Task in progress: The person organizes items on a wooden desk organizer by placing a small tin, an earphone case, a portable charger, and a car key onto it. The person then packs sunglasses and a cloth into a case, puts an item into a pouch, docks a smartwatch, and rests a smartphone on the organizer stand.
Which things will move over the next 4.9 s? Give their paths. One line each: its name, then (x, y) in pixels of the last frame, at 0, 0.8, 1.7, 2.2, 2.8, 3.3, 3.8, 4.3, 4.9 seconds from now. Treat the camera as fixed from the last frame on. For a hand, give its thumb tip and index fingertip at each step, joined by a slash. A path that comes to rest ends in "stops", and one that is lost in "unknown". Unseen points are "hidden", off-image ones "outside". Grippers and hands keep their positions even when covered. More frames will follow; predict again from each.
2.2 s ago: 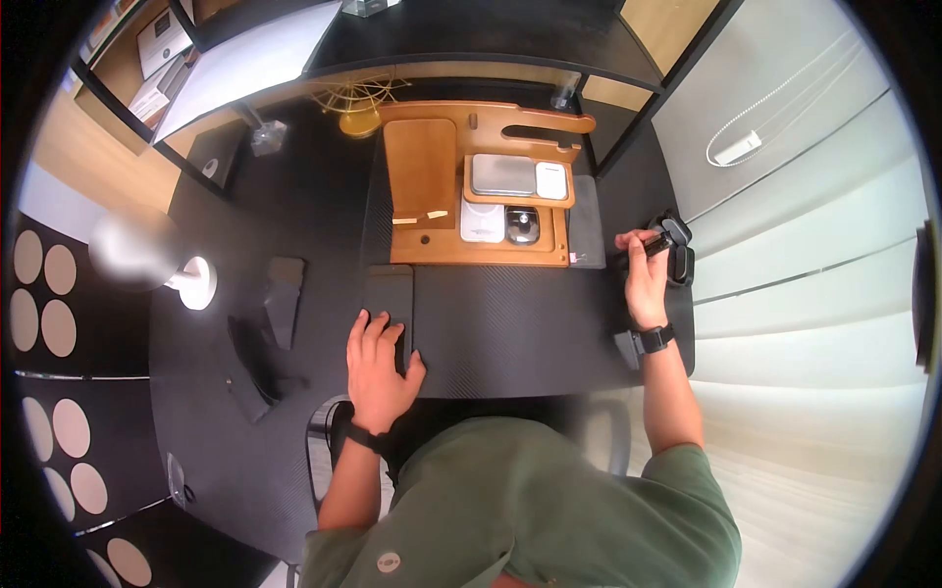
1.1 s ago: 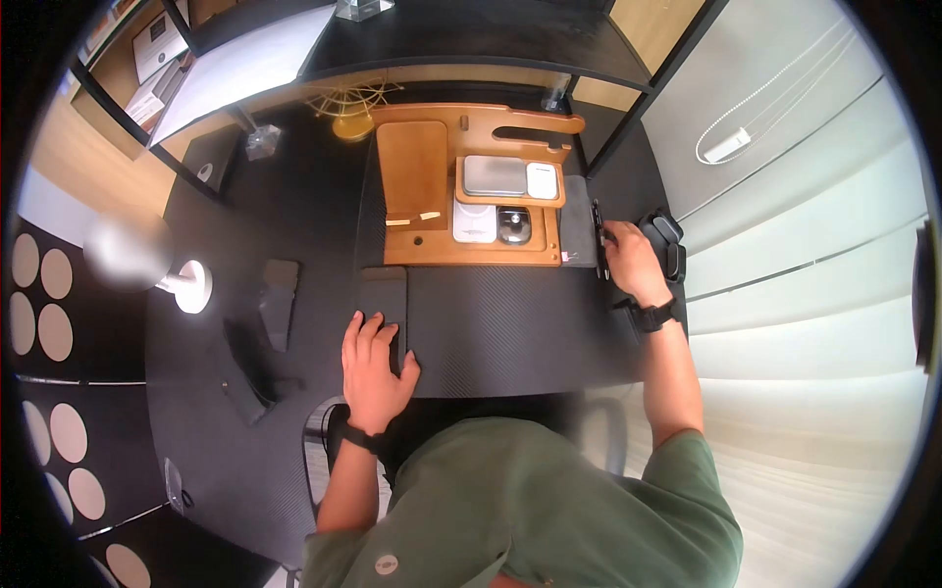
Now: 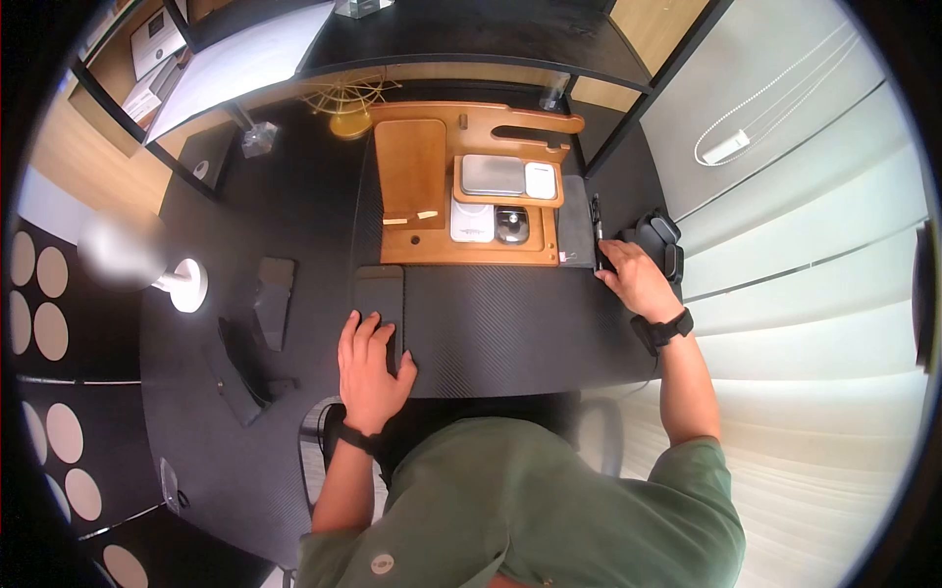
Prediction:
black smartwatch: (661, 243) (661, 243) (655, 248) (665, 235) (599, 137) (571, 131) stops
right hand: (602, 275)/(602, 244) (601, 270)/(600, 240) (648, 285)/(660, 271) (665, 256)/(663, 256) (606, 165)/(599, 168) (571, 147)/(576, 160) (571, 148)/(576, 162) (616, 234)/(616, 225) (599, 294)/(598, 289)

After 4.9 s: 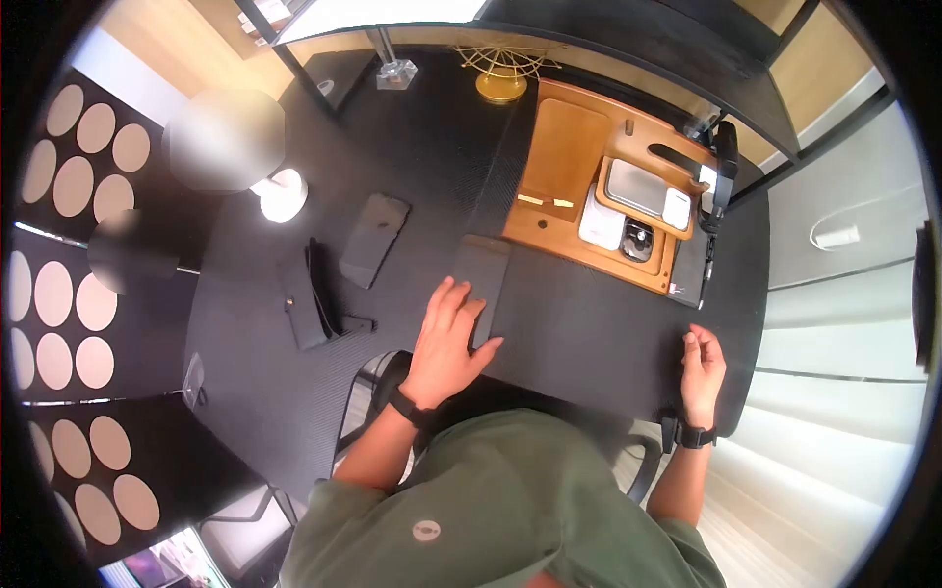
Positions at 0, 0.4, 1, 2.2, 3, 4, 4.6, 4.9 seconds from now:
large black smartphone: (475, 288) (475, 288) (490, 290) (549, 322) (549, 337) (546, 333) (555, 338) (562, 327)
black leather pouch: (313, 297) (313, 297) (313, 297) (314, 296) (451, 291) (494, 328) stops
left hand: (493, 342)/(480, 302) (482, 345)/(454, 299) (492, 349)/(465, 294) (309, 305)/(280, 285) (454, 337)/(413, 271) (494, 332)/(487, 302) (501, 344)/(500, 308) (502, 345)/(505, 312)
right hand: (690, 336)/(690, 330) (615, 344)/(615, 329) (531, 343)/(531, 305) (550, 330)/(558, 340) (551, 353)/(539, 335) (552, 340)/(563, 359) (558, 350)/(583, 361) (561, 346)/(585, 346)

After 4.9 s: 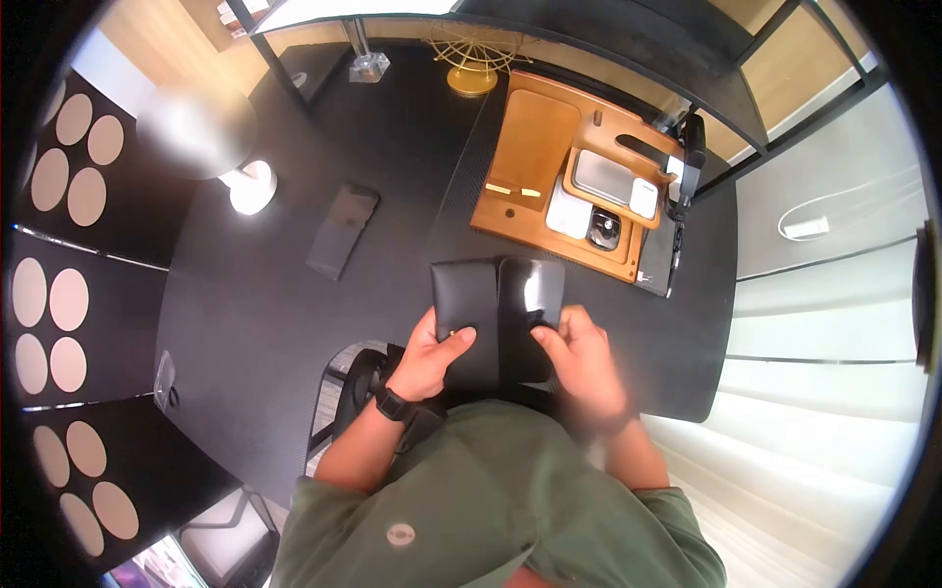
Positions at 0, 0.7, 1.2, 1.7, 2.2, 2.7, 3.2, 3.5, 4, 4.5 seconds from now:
large black smartphone: (530, 316) (534, 315) (533, 319) (527, 332) (519, 329) (526, 327) (523, 332) (524, 337) (530, 337) (527, 328)
black leather pouch: (468, 319) (476, 318) (483, 325) (476, 331) (477, 330) (483, 329) (499, 333) (502, 338) (507, 337) (503, 330)
left hand: (471, 333)/(473, 300) (483, 334)/(479, 297) (495, 343)/(494, 304) (486, 345)/(495, 313) (480, 343)/(490, 317) (487, 346)/(497, 312) (499, 350)/(506, 317) (503, 355)/(509, 324) (507, 356)/(513, 325) (505, 347)/(510, 318)
right hand: (530, 333)/(554, 332) (535, 331)/(557, 290) (539, 339)/(565, 287) (542, 355)/(539, 305) (540, 348)/(544, 308) (563, 337)/(560, 303) (550, 358)/(532, 326) (546, 364)/(530, 333) stops

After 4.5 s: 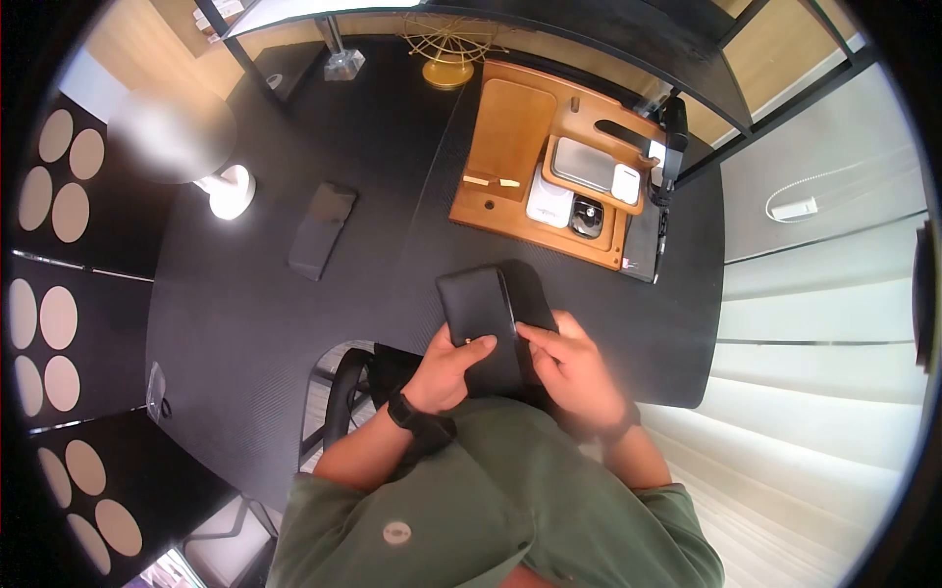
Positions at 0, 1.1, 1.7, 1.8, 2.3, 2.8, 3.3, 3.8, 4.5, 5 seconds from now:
black leather pouch: (487, 323) (491, 332) (500, 330) (498, 330) (500, 329) (506, 328) (511, 327) (505, 329) (499, 332) (497, 330)
left hand: (489, 340)/(494, 311) (491, 344)/(502, 317) (498, 330)/(505, 307) (496, 326)/(503, 309) (483, 319)/(500, 307) (496, 348)/(511, 305) (496, 342)/(514, 307) (484, 344)/(507, 312) (477, 344)/(502, 308) (482, 343)/(500, 305)
right hand: (534, 353)/(520, 327) (522, 375)/(515, 343) (509, 371)/(510, 354) (508, 370)/(511, 356) (519, 342)/(530, 339) (521, 343)/(532, 338) (523, 342)/(535, 338) (523, 342)/(536, 328) (527, 342)/(525, 325) (524, 337)/(524, 335)

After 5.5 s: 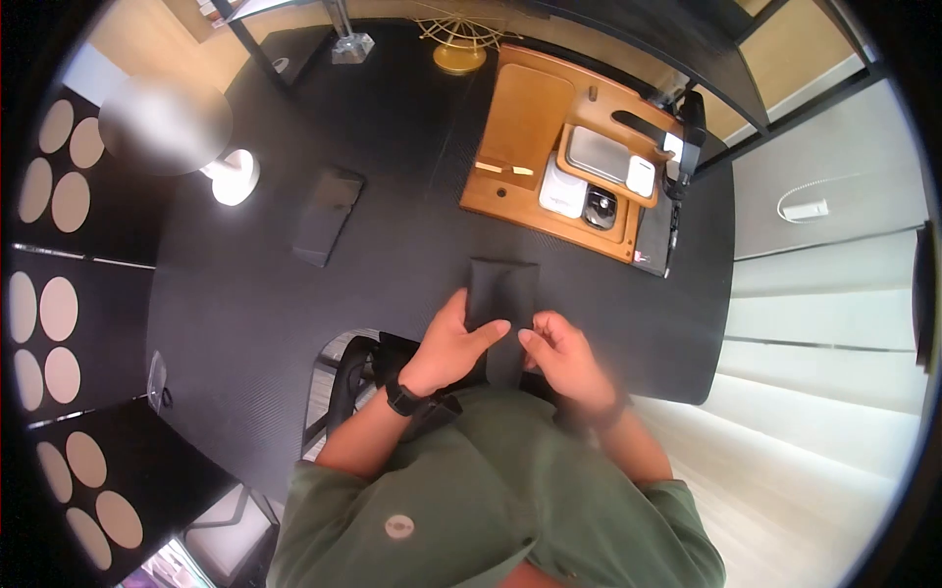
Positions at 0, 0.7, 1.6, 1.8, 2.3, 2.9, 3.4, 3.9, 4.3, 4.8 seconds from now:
black leather pouch: (500, 320) (419, 266) (428, 158) (440, 152) (449, 157) (452, 153) (452, 153) (444, 153) stops
slim black smartphone: (328, 215) (328, 215) (328, 215) (328, 215) (328, 215) (328, 215) (328, 215) (328, 215) (331, 213) (336, 236)
left hand: (501, 321)/(490, 293) (416, 291)/(399, 246) (429, 212)/(428, 160) (438, 205)/(440, 152) (448, 210)/(448, 157) (453, 210)/(449, 155) (454, 211)/(450, 154) (357, 225)/(327, 190) (341, 237)/(310, 196) (356, 245)/(311, 201)
right hand: (520, 335)/(522, 328) (528, 340)/(526, 315) (591, 319)/(593, 309) stops

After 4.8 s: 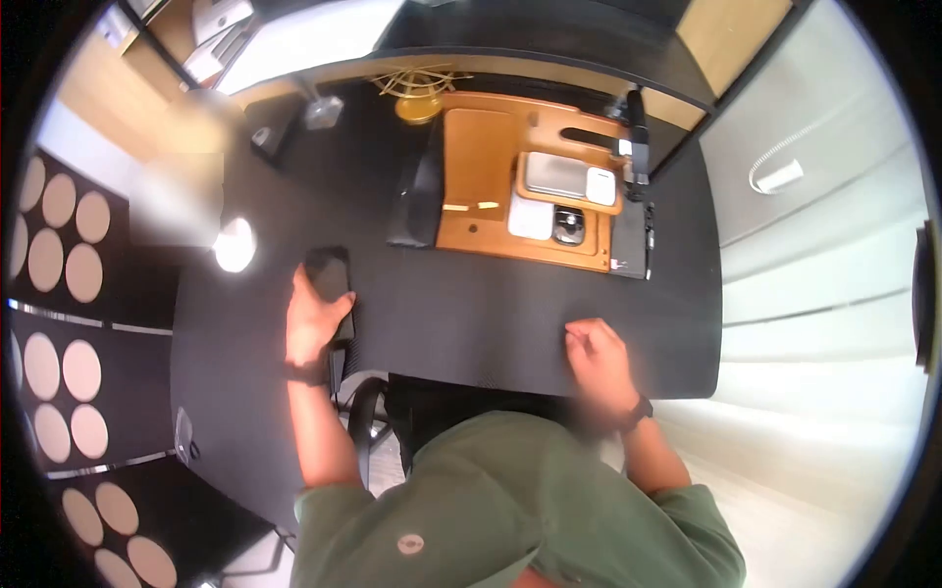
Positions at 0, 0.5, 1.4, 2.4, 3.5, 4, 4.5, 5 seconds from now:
slim black smartphone: (330, 290) (354, 303) (404, 294) (409, 303) (407, 296) (406, 297) (403, 288) (405, 266)
left hand: (349, 296)/(305, 261) (340, 303)/(333, 289) (395, 318)/(385, 298) (409, 320)/(408, 317) (409, 318)/(406, 313) (409, 318)/(408, 312) (404, 310)/(403, 303) (406, 293)/(408, 277)
right hand: (572, 335)/(573, 328) (573, 339)/(571, 328) (576, 341)/(571, 329) (651, 233)/(660, 234) (655, 233)/(661, 237) (655, 232)/(659, 235) (670, 258)/(669, 262) (654, 245)/(658, 240)

